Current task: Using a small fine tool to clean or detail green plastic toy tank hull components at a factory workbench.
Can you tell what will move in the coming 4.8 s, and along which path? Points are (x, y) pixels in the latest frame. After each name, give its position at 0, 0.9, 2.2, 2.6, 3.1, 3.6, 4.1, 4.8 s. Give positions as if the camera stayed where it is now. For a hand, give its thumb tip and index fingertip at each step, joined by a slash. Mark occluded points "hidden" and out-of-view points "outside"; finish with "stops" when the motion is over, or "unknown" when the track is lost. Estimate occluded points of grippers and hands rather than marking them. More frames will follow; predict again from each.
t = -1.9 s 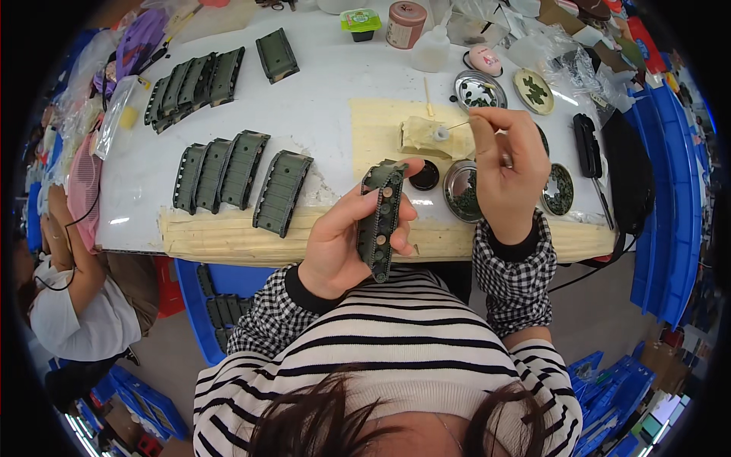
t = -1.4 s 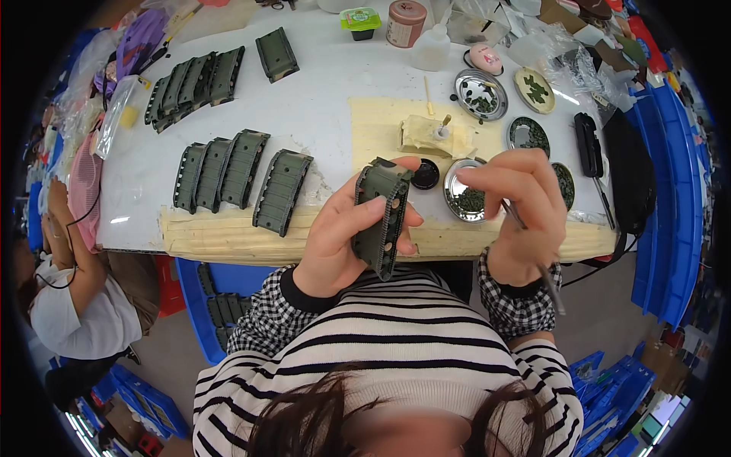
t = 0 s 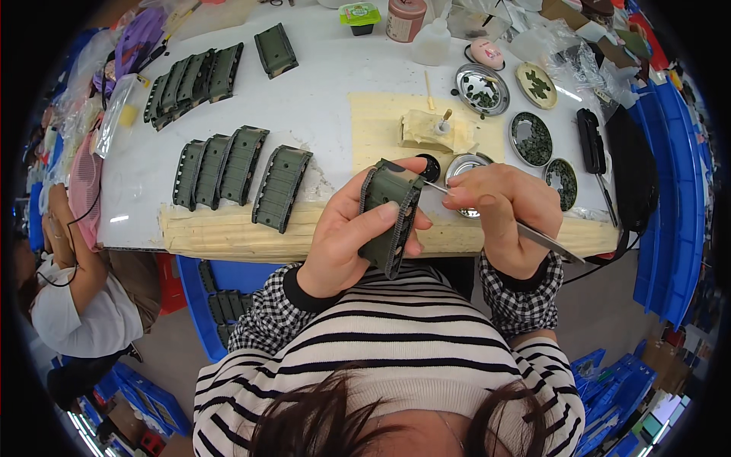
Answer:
green toy tank hull: (389, 217) (394, 198) (393, 196) (390, 193) (348, 191) (335, 189) (312, 191) (207, 179)
bunch of three green toy tank hulls: (215, 170) (215, 170) (215, 170) (215, 170) (215, 170) (215, 170) (215, 170) (178, 259)
metal tweezers: (508, 224) (481, 155) (496, 161) (496, 178) (528, 199) (512, 201) (508, 209) (525, 235)
left hand: (393, 204)/(410, 162) (353, 180)/(400, 154) (365, 175)/(411, 169) (339, 162)/(407, 168) (360, 217)/(324, 176) (342, 212)/(313, 182) (311, 210)/(271, 167) (180, 305)/(134, 264)
right hand: (471, 195)/(462, 193) (452, 122)/(463, 111) (465, 110)/(476, 107) (461, 132)/(469, 107) (492, 162)/(490, 142) (475, 172)/(473, 152) (470, 176)/(464, 160) (496, 185)/(480, 162)

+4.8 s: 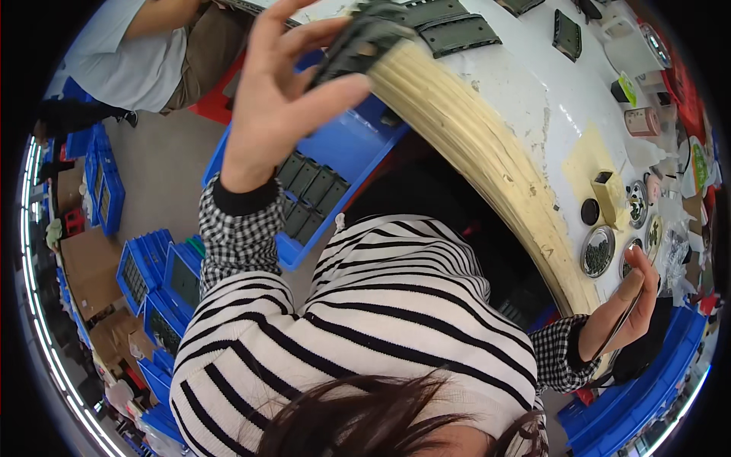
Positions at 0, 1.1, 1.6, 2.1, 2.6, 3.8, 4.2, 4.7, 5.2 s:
green toy tank hull: (459, 35) (459, 35) (331, 14) (351, 145) (339, 144) hidden hidden hidden hidden
green toy tank hull: (434, 11) (434, 11) (317, 13) (336, 135) (321, 140) hidden hidden hidden hidden
bunch of three green toy tank hulls: (356, 48) hidden (301, 118) (301, 118) (301, 118) hidden hidden hidden hidden
green toy tank hull: hidden hidden hidden hidden hidden (567, 247) (566, 237) (573, 190) (583, 194)
metal tweezers: (625, 311) (608, 312) (610, 314) (589, 303) (582, 307) (601, 292) (630, 308) (621, 288) (618, 277)
left hand: (359, 76)/outside (457, 42)/(447, 7) (377, 4)/outside (353, 158)/(342, 145) (411, 116)/(402, 100) (545, 285)/(589, 224) (566, 257)/(569, 239) (587, 190)/(587, 188) (597, 195)/(597, 163)
right hand: (637, 268)/(637, 248) (611, 272)/(612, 256) (615, 275)/(612, 258) (583, 261)/(585, 246) (574, 268)/(579, 252) (559, 284)/(597, 285) (599, 304)/(622, 289) (614, 262)/(614, 258) (617, 256)/(612, 248)

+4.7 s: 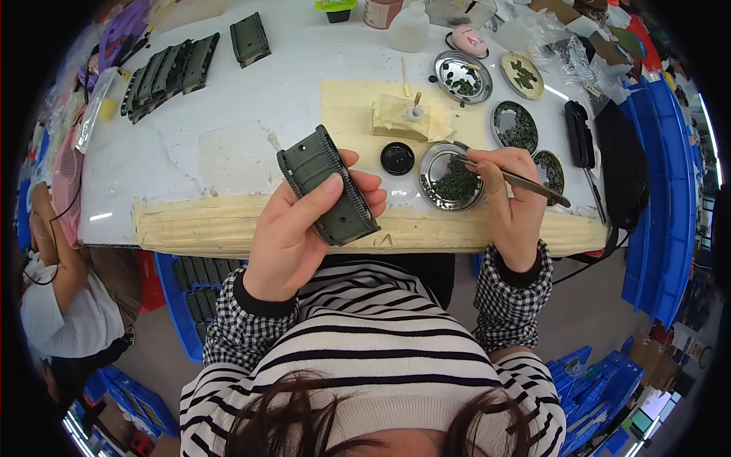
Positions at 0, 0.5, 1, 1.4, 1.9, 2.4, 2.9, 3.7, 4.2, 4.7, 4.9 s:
green toy tank hull: (328, 187) (335, 182) (383, 215) (375, 213) (375, 215) (375, 216) (310, 186) (303, 185) (314, 187) stops
metal tweezers: (514, 179) (504, 168) (455, 258) (473, 208) (457, 203) (457, 205) (485, 176) (486, 188) (452, 212) (448, 209) (448, 207)
left hand: (331, 177)/(353, 157) (340, 172)/(335, 128) (360, 180)/(390, 202) (355, 183)/(372, 217) (355, 185)/(375, 220) (354, 184)/(373, 222) (315, 197)/(298, 133) (289, 178)/(306, 151) (309, 180)/(321, 152) stops
right hand: (478, 165)/(476, 160) (479, 154)/(471, 149) (396, 257)/(396, 204) (426, 219)/(405, 195) (429, 195)/(393, 191) (427, 195)/(393, 198) (456, 156)/(435, 158) (467, 168)/(432, 166) (412, 200)/(387, 189) (403, 195)/(384, 185) (405, 195)/(385, 185)

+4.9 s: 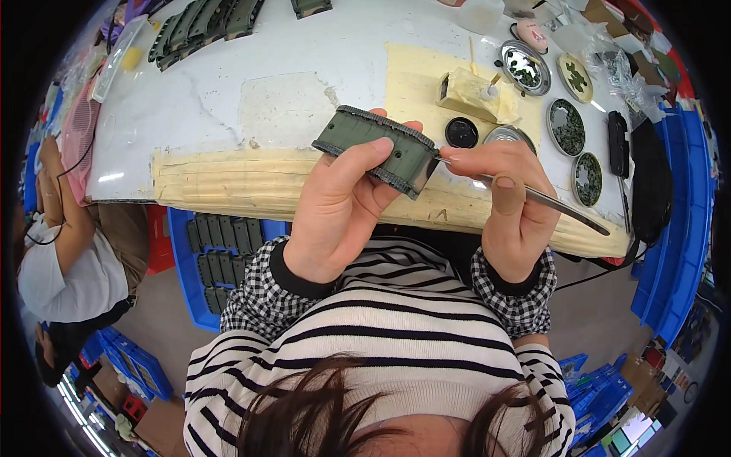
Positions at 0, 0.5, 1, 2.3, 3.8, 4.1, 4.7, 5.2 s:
green toy tank hull: (376, 150) (375, 149) (381, 153) hidden (405, 164) (406, 164) (414, 172) (415, 175)
metal tweezers: (524, 190) (520, 202) (520, 232) (512, 250) (555, 158) stops
right hand: (484, 170)/(462, 157) (473, 177)/(456, 167) (470, 206)/(463, 184) (467, 218)/(463, 189) (531, 139)/(523, 138) stops

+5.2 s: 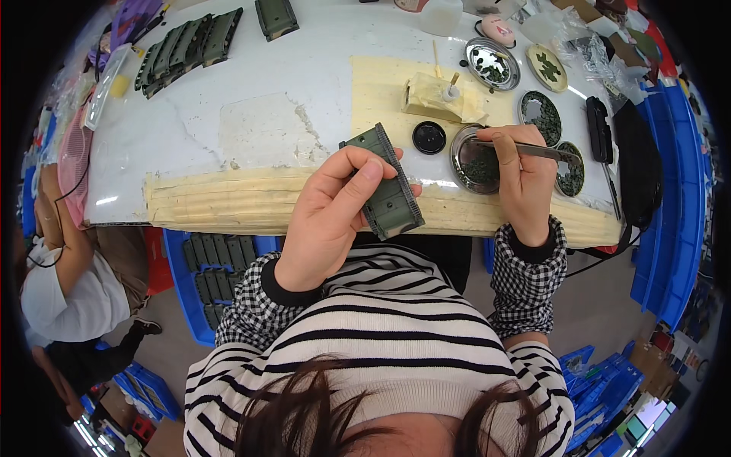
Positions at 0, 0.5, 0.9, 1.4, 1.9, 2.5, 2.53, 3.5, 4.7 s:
green toy tank hull: (382, 183) (391, 183) (404, 184) (402, 188) (402, 189) (401, 189) (401, 189) (363, 158) (349, 154)
metal tweezers: (523, 149) (526, 192) (503, 221) (454, 258) (451, 259) (457, 256) (457, 256) (515, 165) (482, 216)
left hand: (369, 161)/(387, 173) (388, 162)/(404, 175) (389, 150)/(415, 174) (379, 145)/(418, 165) (380, 145)/(419, 168) (383, 149)/(417, 175) (383, 149)/(417, 175) (370, 169)/(336, 103) (341, 148)/(349, 119)
right hand: (496, 136)/(488, 134) (468, 180)/(467, 161) (427, 226)/(431, 175) (431, 213)/(414, 190) (426, 218)/(411, 192) (433, 221)/(414, 190) (433, 222)/(414, 191) (478, 146)/(460, 140) (438, 206)/(414, 190)

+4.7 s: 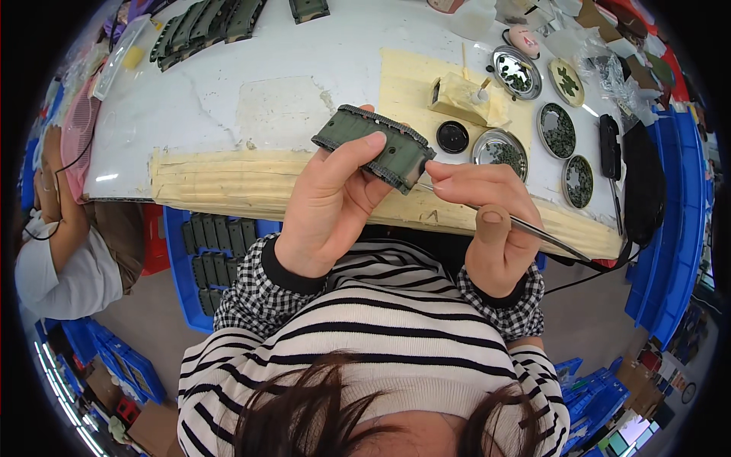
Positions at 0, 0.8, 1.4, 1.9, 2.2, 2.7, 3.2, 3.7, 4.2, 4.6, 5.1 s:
green toy tank hull: (375, 145) (376, 146) (381, 147) (373, 121) (379, 95) (382, 103) (386, 112) (395, 125) stops
metal tweezers: (507, 218) (500, 229) (498, 246) (541, 218) outside (427, 455) (541, 252) (491, 236) (488, 231) stops
left hand: (369, 137)/(376, 110) (375, 140)/(373, 110) (377, 143)/(376, 106) (320, 109)/(371, 90) (325, 84)/(403, 92) unknown
right hand: (466, 204)/(443, 187) (445, 208)/(431, 187) (440, 228)/(433, 198) (529, 236)/(492, 208) outside outside (504, 297)/(518, 213) (450, 212)/(454, 166) (448, 203)/(452, 163) stops

